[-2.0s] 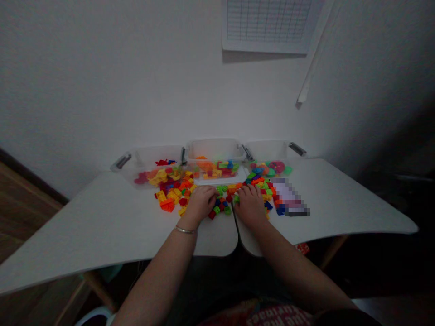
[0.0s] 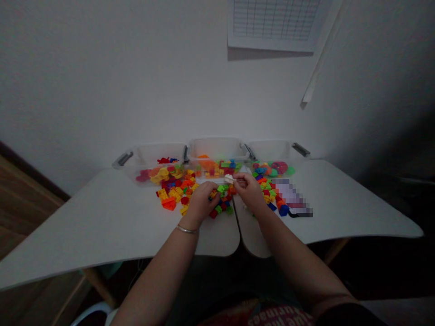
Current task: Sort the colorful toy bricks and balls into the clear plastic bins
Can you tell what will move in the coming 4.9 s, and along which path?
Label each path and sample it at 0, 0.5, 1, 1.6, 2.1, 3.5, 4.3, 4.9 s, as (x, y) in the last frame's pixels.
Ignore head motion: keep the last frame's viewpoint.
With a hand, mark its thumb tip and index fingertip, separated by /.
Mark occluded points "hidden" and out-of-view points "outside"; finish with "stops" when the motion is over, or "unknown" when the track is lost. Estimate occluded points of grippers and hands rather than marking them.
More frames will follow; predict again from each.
white toy brick: (229, 178) (235, 153) hidden hidden hidden hidden hidden hidden
green toy brick: hidden hidden hidden (223, 190) (224, 190) (235, 164) hidden hidden
right hand: (235, 181)/(234, 179) (241, 158)/(235, 156) (233, 168)/(232, 155) (222, 190)/(223, 188) (221, 193)/(224, 189) (233, 163)/(231, 156) (226, 191)/(226, 189) (220, 190)/(225, 186)

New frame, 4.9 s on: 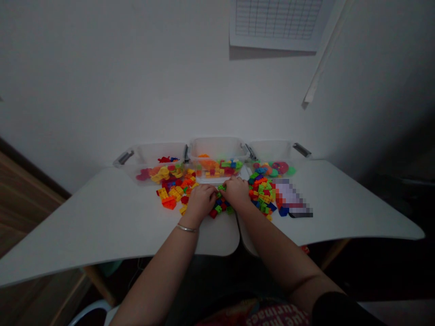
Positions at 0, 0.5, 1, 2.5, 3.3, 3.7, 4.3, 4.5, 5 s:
green toy brick: (224, 187) (228, 185) (241, 154) hidden hidden hidden hidden hidden hidden
green toy brick: hidden hidden hidden (223, 192) (224, 192) (224, 192) (240, 165) (244, 153) (238, 161)
right hand: (221, 190)/(225, 186) (225, 187)/(225, 185) (242, 159)/(244, 157) (230, 192)/(231, 187) (227, 193)/(222, 190) (227, 193)/(223, 191) (242, 170)/(239, 162) (248, 157)/(241, 152) (240, 162)/(235, 157)

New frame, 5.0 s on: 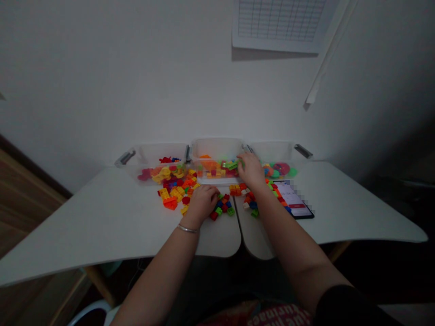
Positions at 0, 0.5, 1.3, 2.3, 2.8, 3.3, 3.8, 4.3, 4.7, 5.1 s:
orange toy brick: hidden (233, 189) (233, 189) (235, 184) (243, 153) hidden hidden hidden hidden hidden
right hand: (241, 163)/(237, 158) (238, 180)/(232, 177) (234, 192)/(233, 188) (238, 185)/(238, 182) (246, 156)/(244, 153) (237, 160)/(234, 160) (236, 167)/(237, 154) (236, 191)/(234, 187) stops

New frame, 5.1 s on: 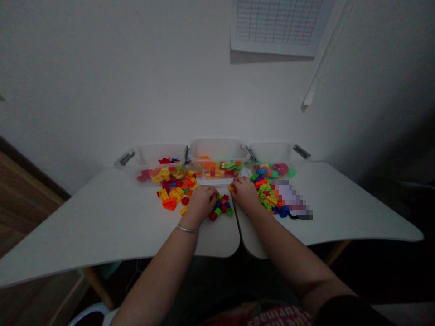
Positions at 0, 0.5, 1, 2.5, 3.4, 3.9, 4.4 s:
right hand: (233, 189)/(231, 185) (233, 186)/(231, 186) (231, 185)/(230, 187) (230, 170)/(230, 154) (234, 199)/(235, 185) (232, 196)/(233, 189) (229, 194)/(230, 191)

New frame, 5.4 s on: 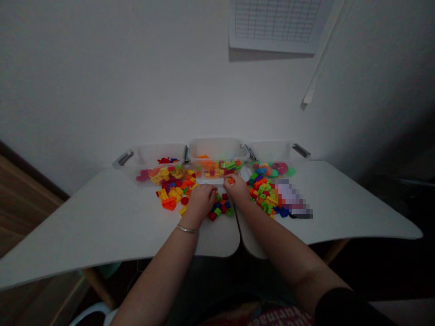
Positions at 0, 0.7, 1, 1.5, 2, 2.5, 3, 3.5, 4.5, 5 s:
small green toy brick: hidden hidden hidden hidden hidden hidden (249, 187) (241, 188) (224, 191) (195, 172)
left hand: (214, 192)/(216, 191) (209, 188)/(214, 185) (212, 189)/(215, 186) (214, 190)/(216, 187) (214, 191)/(217, 188) (214, 190)/(216, 188) (215, 190)/(218, 187) (217, 190)/(219, 188) (220, 193)/(221, 191) (194, 175)/(193, 171)
right hand: (227, 180)/(225, 178) (230, 188)/(232, 180) (233, 200)/(243, 188) (227, 201)/(228, 188) (250, 196)/(249, 190) (244, 193)/(238, 188) (246, 187)/(242, 184) (244, 191)/(240, 186) (231, 199)/(227, 194) (230, 200)/(226, 202)

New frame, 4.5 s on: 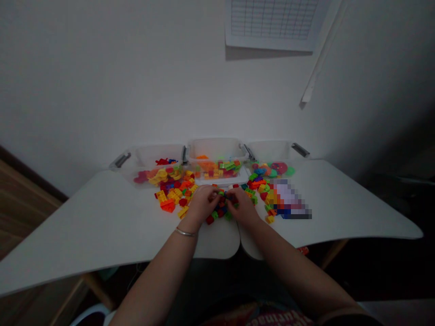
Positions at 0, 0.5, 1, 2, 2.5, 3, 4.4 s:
small green toy brick: (222, 193) (193, 174) (166, 158) hidden hidden hidden hidden
orange toy brick: hidden hidden hidden hidden (219, 191) (217, 193) (208, 162)
left hand: (218, 195)/(219, 193) (191, 177)/(190, 173) (165, 156)/(163, 155) (203, 177)/(206, 171) (218, 198)/(219, 193) (218, 197)/(220, 190) (209, 157)/(209, 158)

